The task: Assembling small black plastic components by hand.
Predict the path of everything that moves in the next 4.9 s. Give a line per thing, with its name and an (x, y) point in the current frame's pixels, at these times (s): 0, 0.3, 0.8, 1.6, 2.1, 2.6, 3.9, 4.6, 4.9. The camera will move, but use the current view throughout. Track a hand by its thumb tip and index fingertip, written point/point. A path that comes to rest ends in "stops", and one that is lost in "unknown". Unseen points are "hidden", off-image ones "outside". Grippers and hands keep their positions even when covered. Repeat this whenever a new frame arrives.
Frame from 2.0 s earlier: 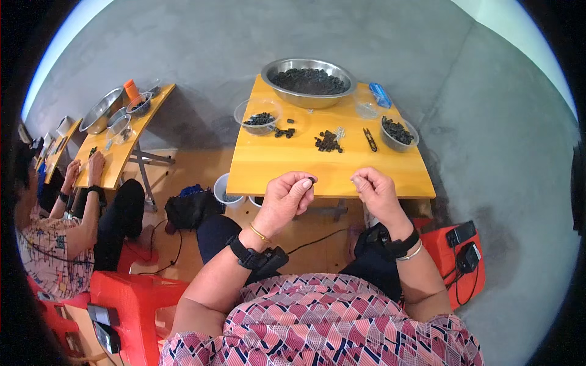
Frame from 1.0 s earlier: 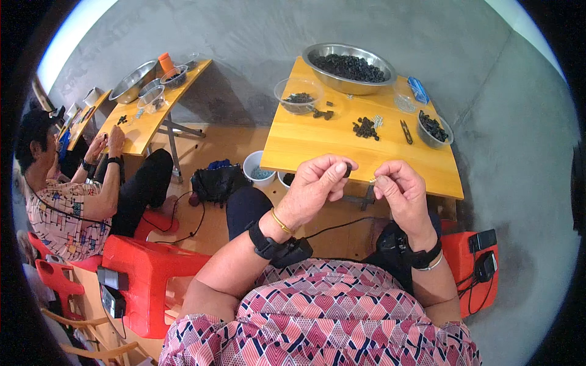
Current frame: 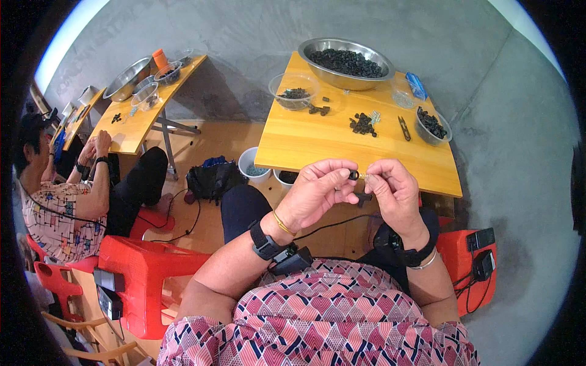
black plastic barrel housing: (353, 175) (357, 178) (356, 179) (339, 171) (332, 170) (335, 166) (355, 178) (359, 180) (359, 180)
small black plastic plunger: hidden hidden hidden hidden (373, 135) (365, 161) (360, 184) (361, 188) (360, 189)
left hand: (343, 171)/(355, 167) (348, 175)/(357, 173) (348, 177)/(357, 175) (332, 170)/(339, 166) (326, 169)/(333, 166) (328, 165)/(336, 160) (348, 175)/(359, 173) (351, 177)/(363, 173) (353, 179)/(364, 172)
right hand: (372, 177)/(371, 174) (368, 179)/(371, 177) (365, 176)/(365, 174) (369, 167)/(369, 165) (376, 138)/(379, 135) (366, 165)/(365, 161) (364, 187)/(367, 181) (363, 190)/(369, 187) (363, 192)/(368, 190)

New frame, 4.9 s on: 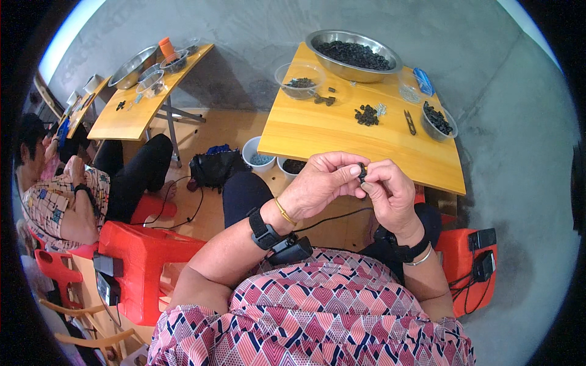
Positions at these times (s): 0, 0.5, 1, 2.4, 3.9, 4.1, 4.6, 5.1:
black plastic barrel housing: (362, 170) (360, 166) (365, 173) (363, 171) (365, 165) (366, 162) (417, 145) hidden
left hand: (355, 168)/(368, 162) (359, 171)/(369, 151) (356, 167)/(366, 170) (362, 177)/(368, 184) (354, 157)/(360, 166) (356, 156)/(362, 165) (344, 152)/(353, 156) (328, 133)/(336, 131)
right hand: (366, 182)/(371, 180) (367, 181)/(368, 161) (370, 187)/(366, 163) (369, 184)/(367, 163) (375, 169)/(378, 159) (371, 166)/(373, 159) (420, 150)/(418, 144) (415, 114)/(414, 110)

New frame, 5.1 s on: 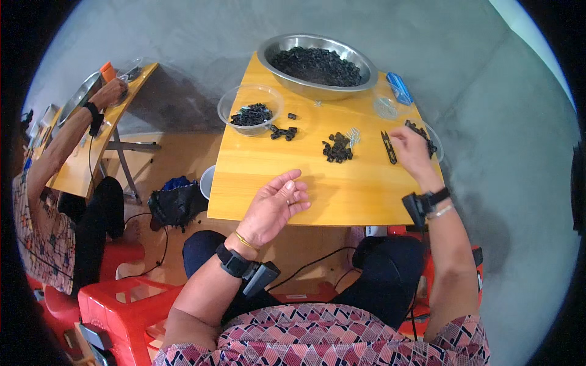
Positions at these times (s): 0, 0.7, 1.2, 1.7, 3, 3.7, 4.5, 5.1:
black plastic barrel housing: hidden hidden (293, 133) (307, 149) (261, 188) (284, 178) (301, 189) (296, 185)
left hand: (290, 183)/(300, 175) (289, 181)/(303, 174) (291, 182)/(302, 176) (293, 178)/(306, 174) (262, 190)/(268, 181) (287, 185)/(290, 176) (304, 197)/(306, 187) (299, 192)/(303, 183)
right hand: (396, 138)/(395, 132) (356, 155)/(357, 151) (299, 138)/(298, 131) (310, 154)/(305, 146) (350, 222)/(347, 206) (350, 195)/(350, 189) (364, 153)/(361, 148) (372, 139)/(372, 140)

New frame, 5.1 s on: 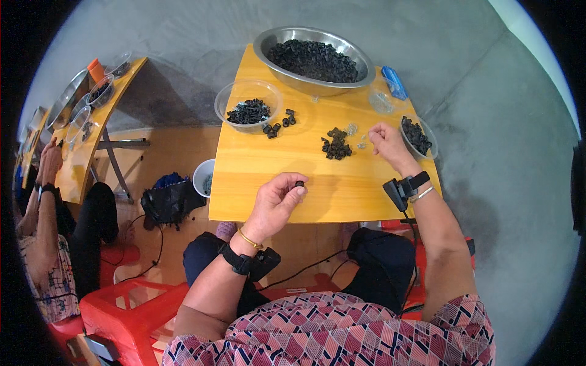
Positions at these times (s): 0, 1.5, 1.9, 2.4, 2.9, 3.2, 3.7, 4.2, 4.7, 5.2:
black plastic barrel housing: (299, 184) (340, 240) (331, 231) (316, 219) (311, 210) (320, 218) (331, 233) (330, 233) (335, 238) (340, 236)
small metal spring: (365, 137) (347, 249) hidden hidden hidden hidden hidden hidden hidden hidden
small black plastic plunger: hidden hidden hidden hidden (354, 147) (367, 175) (352, 235) (339, 241) (340, 248) (346, 246)
left hand: (303, 191)/(306, 181) (341, 244)/(344, 232) (328, 237)/(332, 230) (311, 222)/(317, 217) (306, 216)/(312, 210) (313, 221)/(321, 213) (322, 236)/(330, 225) (324, 236)/(330, 224) (328, 237)/(340, 225) (336, 238)/(340, 206)
right hand: (370, 134)/(369, 135) (354, 244)/(358, 245) (346, 231)/(343, 226) (348, 152)/(352, 144) (356, 149)/(357, 145) (367, 178)/(364, 175) (360, 237)/(356, 228) (346, 241)/(344, 237) (345, 249)/(349, 244) (349, 248)/(342, 230)

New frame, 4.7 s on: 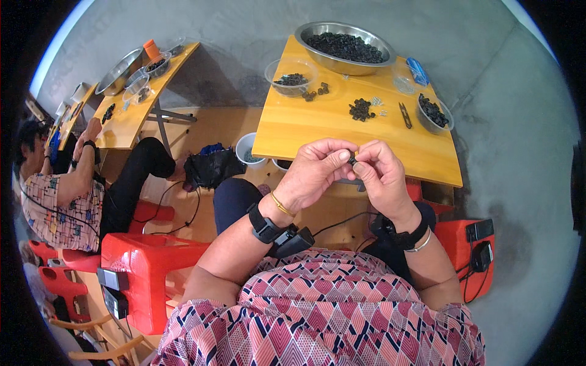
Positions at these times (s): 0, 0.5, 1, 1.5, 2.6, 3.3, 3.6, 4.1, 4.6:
black plastic barrel housing: (351, 156) (354, 153) (351, 158) (362, 164) hidden hidden hidden hidden hidden
small metal spring: (384, 113) (384, 113) (384, 113) (384, 113) (384, 113) (379, 111) (381, 109) (374, 122) (366, 139)
left hand: (345, 153)/(355, 147) (350, 152)/(355, 134) (354, 158)/(354, 142) (352, 158)/(358, 165) (336, 151)/(345, 153) (323, 145)/(332, 145) (324, 145)/(333, 145) (329, 147)/(337, 146) (314, 123)/(314, 122)
right hand: (358, 162)/(362, 160) (361, 162)/(355, 145) (357, 170)/(352, 153) (355, 175)/(355, 153) (436, 118)/(437, 113) (386, 118)/(387, 116) (388, 114)/(389, 111) (391, 116)/(392, 116) (366, 150)/(367, 147)

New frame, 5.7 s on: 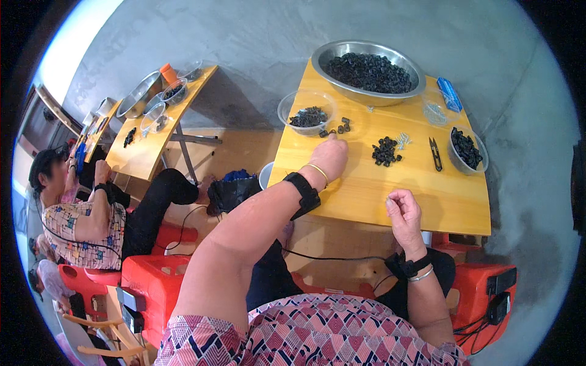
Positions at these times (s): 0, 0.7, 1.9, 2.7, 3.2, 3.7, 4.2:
small metal spring: (388, 199) (390, 191) (372, 250) hidden hidden hidden hidden
black plastic barrel housing: (332, 134) (336, 195) (364, 246) (365, 244) (348, 225) (339, 220) (344, 231)
left hand: (343, 158)/(336, 156) (330, 188)/(349, 187) (353, 241)/(364, 234) (356, 236)/(370, 235) (341, 219)/(350, 220) (332, 215)/(341, 215) (335, 222)/(347, 221)
right hand: (388, 201)/(390, 198) (391, 190)/(390, 188) (379, 246)/(383, 241) (389, 238)/(387, 229) (411, 167)/(412, 163) (404, 159)/(404, 157) (385, 219)/(383, 216)

